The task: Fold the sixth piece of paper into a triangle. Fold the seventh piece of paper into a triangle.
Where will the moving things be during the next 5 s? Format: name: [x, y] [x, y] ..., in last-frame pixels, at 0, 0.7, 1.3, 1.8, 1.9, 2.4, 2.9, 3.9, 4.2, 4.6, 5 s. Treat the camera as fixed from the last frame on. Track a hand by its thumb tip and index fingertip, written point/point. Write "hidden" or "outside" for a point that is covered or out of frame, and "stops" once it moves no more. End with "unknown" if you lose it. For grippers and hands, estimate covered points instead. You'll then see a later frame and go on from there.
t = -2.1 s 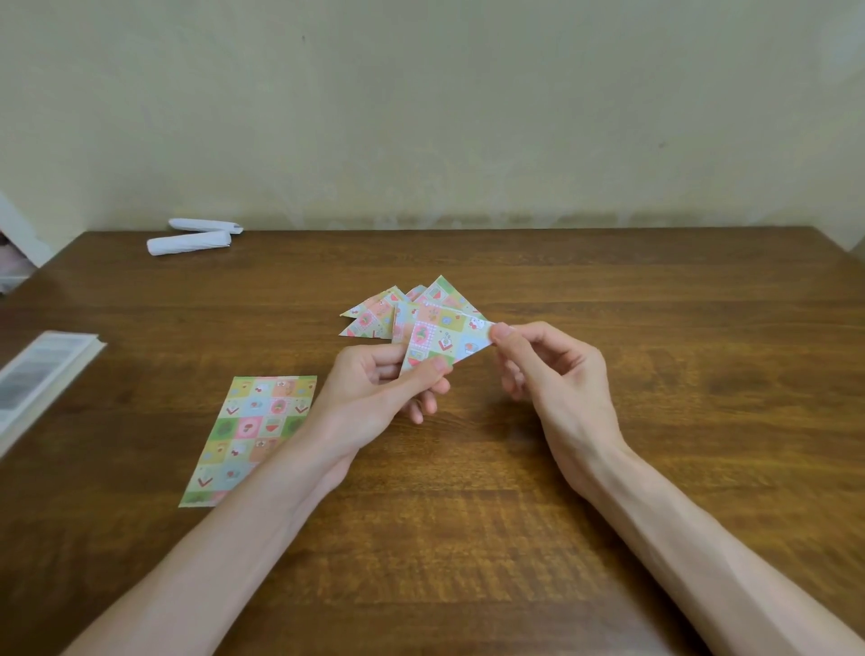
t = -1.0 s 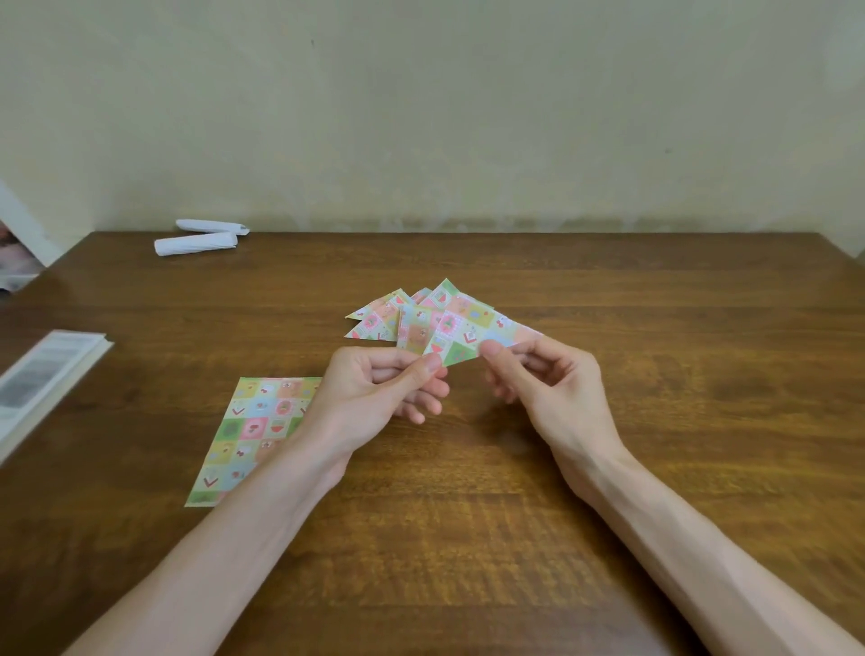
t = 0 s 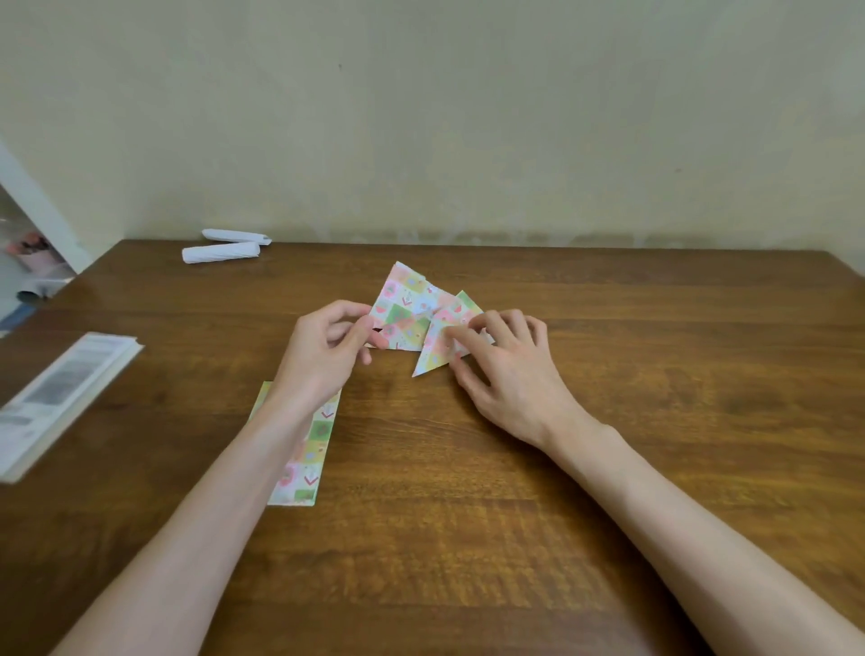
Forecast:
folded patterned paper triangle: [404, 303] [428, 326] [428, 318] [437, 296] [436, 294] [425, 305] stops
pile of patterned paper triangles: [441, 327] [441, 321] [446, 311] [455, 289] [457, 288] [458, 295] stops
patterned paper sheet with white back: [297, 444] [297, 444] [297, 444] [297, 444] [297, 444] [297, 444] [261, 446] [332, 387] [411, 369] [468, 371] [474, 396]
left hand: [367, 316]/[377, 315] [388, 335]/[388, 311] [412, 329]/[424, 323] [417, 313]/[428, 304] [413, 316]/[426, 302] [299, 309]/[340, 297] [279, 338]/[314, 324] [355, 340]/[345, 303] [397, 355]/[390, 307] [413, 389]/[435, 382] [439, 437]/[455, 424]
right hand: [455, 357]/[451, 339] [439, 349]/[464, 314] [449, 321]/[452, 312] [452, 306]/[462, 297] [448, 314]/[462, 297] [429, 332]/[429, 288] [287, 435]/[327, 370] [362, 374]/[370, 325] [435, 358]/[442, 342] [501, 384]/[498, 381] [513, 437]/[497, 414]

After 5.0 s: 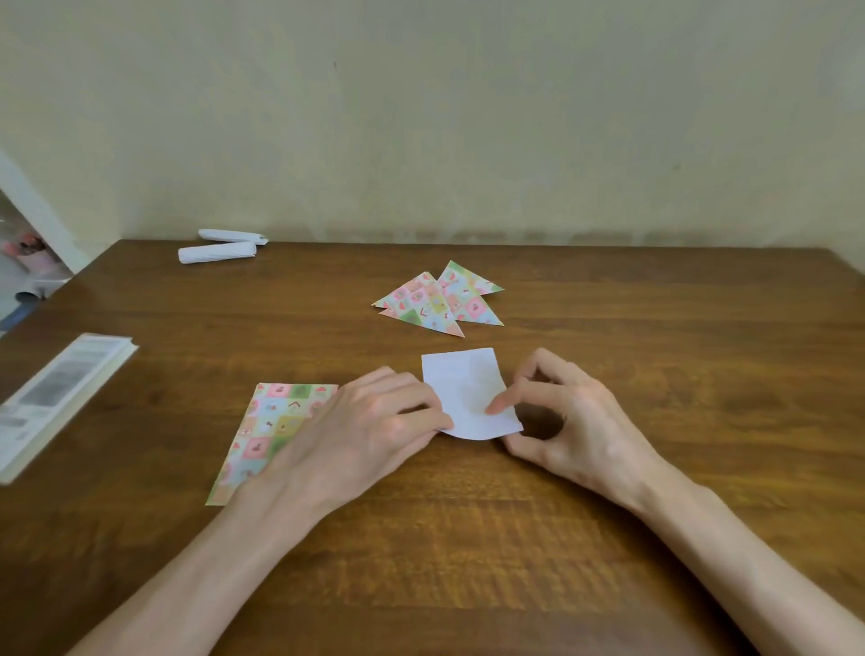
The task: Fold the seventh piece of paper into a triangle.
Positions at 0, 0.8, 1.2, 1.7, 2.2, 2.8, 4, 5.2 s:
patterned paper sheet with white back: [468, 396] [455, 410] [462, 416] [459, 418] [456, 413] [456, 413] [456, 414] [461, 419]
left hand: [434, 437]/[451, 425] [460, 428]/[445, 440] [455, 417]/[459, 394] [454, 436]/[463, 417] [448, 442]/[461, 422] [447, 440]/[460, 423] [457, 434]/[461, 419] [451, 423]/[463, 411]
right hand: [508, 438]/[493, 414] [501, 434]/[493, 430] [498, 420]/[495, 420] [492, 414]/[480, 406] [486, 422]/[477, 405] [485, 421]/[476, 405] [485, 421]/[476, 405] [536, 405]/[507, 368]

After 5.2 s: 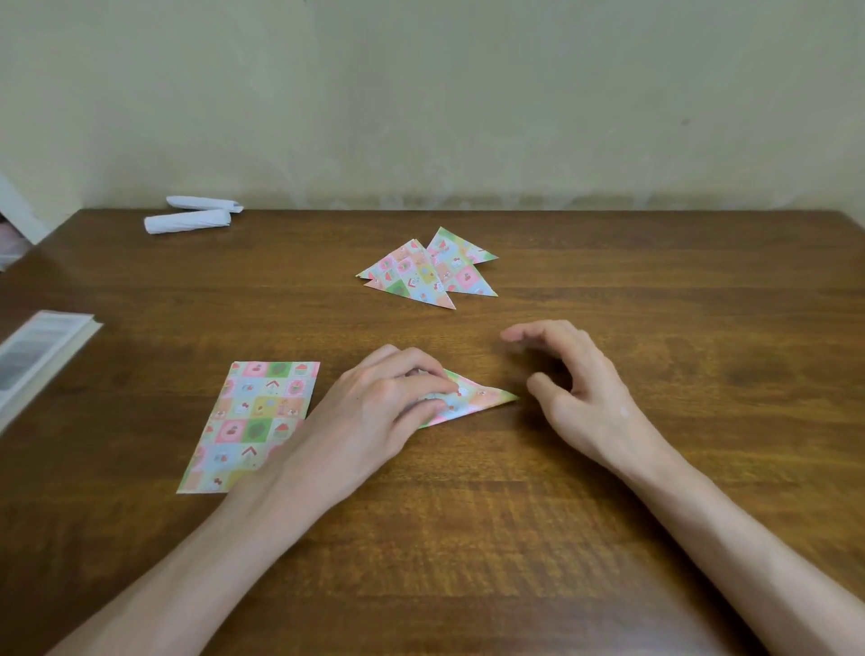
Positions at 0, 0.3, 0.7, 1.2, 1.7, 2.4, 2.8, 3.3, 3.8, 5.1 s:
left hand: [441, 401]/[454, 388] [435, 404]/[473, 392] [432, 405]/[470, 392] [437, 403]/[470, 392] [437, 404]/[470, 392] [436, 401]/[467, 393] [436, 401]/[470, 392] [436, 402]/[468, 388] [437, 401]/[437, 397] [422, 427]/[447, 388]
right hand: [532, 380]/[501, 342] [504, 388]/[488, 350] [507, 390]/[483, 365] [506, 391]/[479, 366] [521, 394]/[489, 352] [533, 398]/[490, 354] [493, 391]/[479, 354] [486, 397]/[468, 381] [488, 400]/[474, 393] [437, 417]/[480, 395]

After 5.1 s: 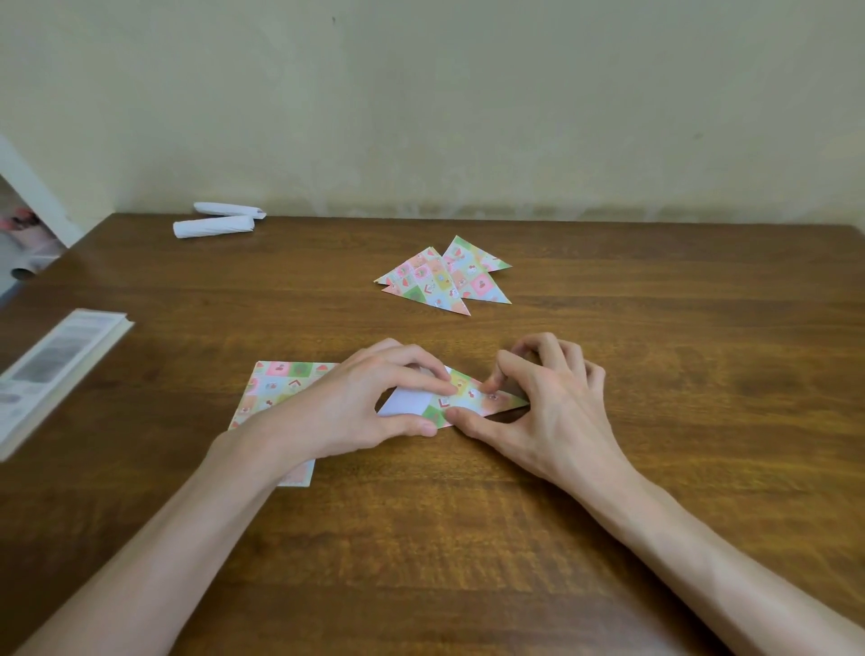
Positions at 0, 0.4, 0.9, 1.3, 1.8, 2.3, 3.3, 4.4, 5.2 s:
left hand: [438, 428]/[462, 391] [436, 427]/[461, 388] [427, 431]/[456, 391] [425, 432]/[457, 405] [428, 427]/[459, 408] [441, 419]/[458, 408] [457, 418]/[456, 406] [473, 414]/[458, 407] [417, 434]/[449, 409]
right hand: [453, 418]/[494, 398] [438, 418]/[491, 396] [429, 424]/[487, 394] [434, 423]/[479, 395] [448, 420]/[480, 396] [451, 419]/[479, 395] [495, 408]/[488, 360] [471, 406]/[476, 360] [471, 409]/[478, 359]

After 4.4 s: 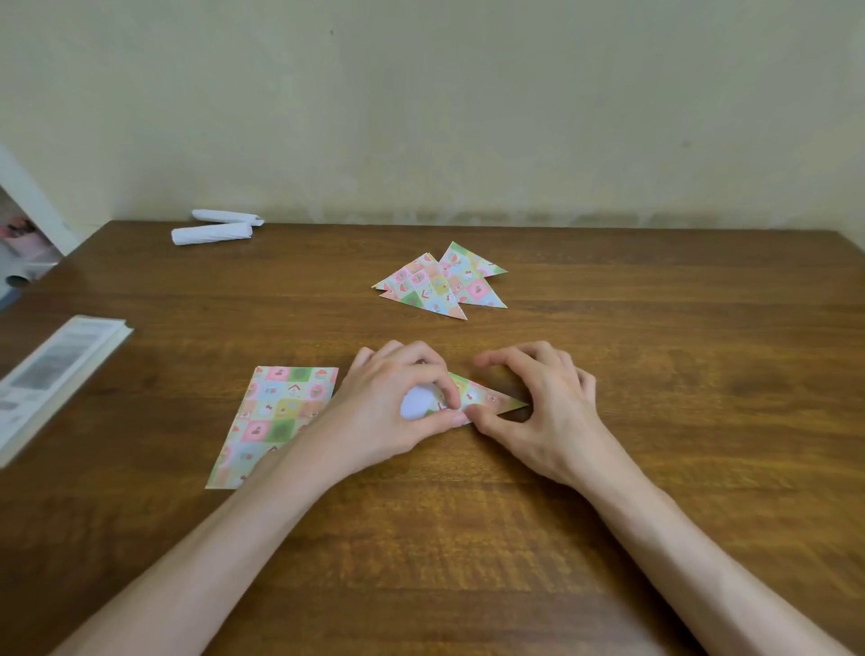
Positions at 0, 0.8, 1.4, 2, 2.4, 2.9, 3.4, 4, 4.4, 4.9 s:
left hand: [470, 416]/[456, 410] [416, 437]/[447, 412] [402, 440]/[442, 398] [462, 434]/[462, 394] [438, 428]/[450, 408] [455, 425]/[453, 427] [471, 415]/[459, 419] [471, 415]/[455, 418] stops
right hand: [469, 409]/[473, 364] [468, 412]/[475, 362] [517, 391]/[495, 364] [473, 407]/[484, 400] [473, 415]/[476, 396] [489, 424]/[471, 404] [499, 405]/[475, 404] [477, 425]/[478, 405] [480, 428]/[487, 415] [483, 433]/[478, 423]

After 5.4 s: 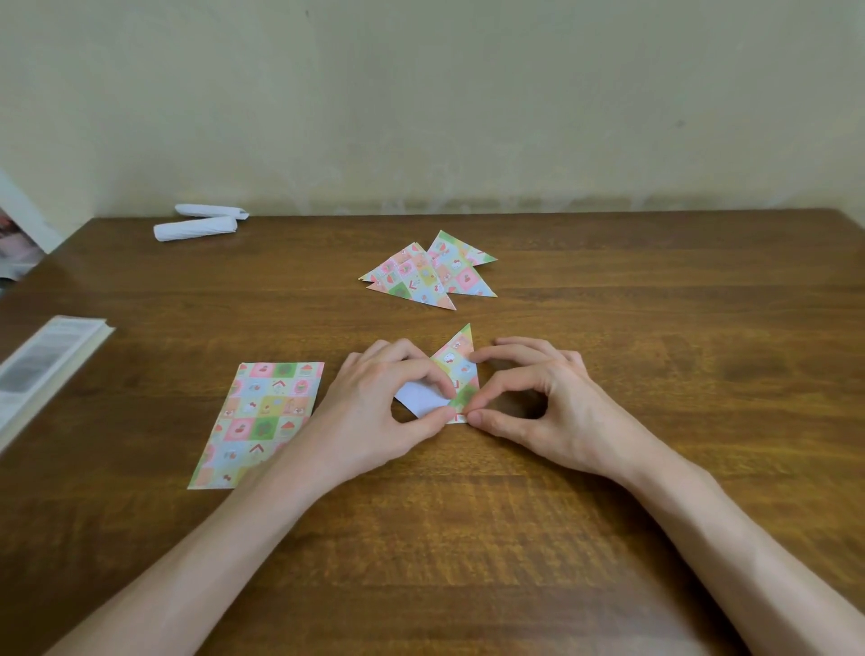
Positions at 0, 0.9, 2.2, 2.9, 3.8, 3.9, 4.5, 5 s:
left hand: [455, 413]/[454, 402] [454, 407]/[447, 409] [440, 412]/[455, 399] [421, 418]/[449, 377] [422, 410]/[447, 382] [420, 411]/[447, 382] [446, 409]/[447, 381] [447, 406]/[443, 374]
right hand: [471, 423]/[471, 415] [469, 423]/[474, 420] [446, 423]/[472, 412] [433, 425]/[464, 412] [422, 421]/[459, 405] [428, 416]/[457, 396] [441, 417]/[456, 394] [461, 414]/[455, 385]

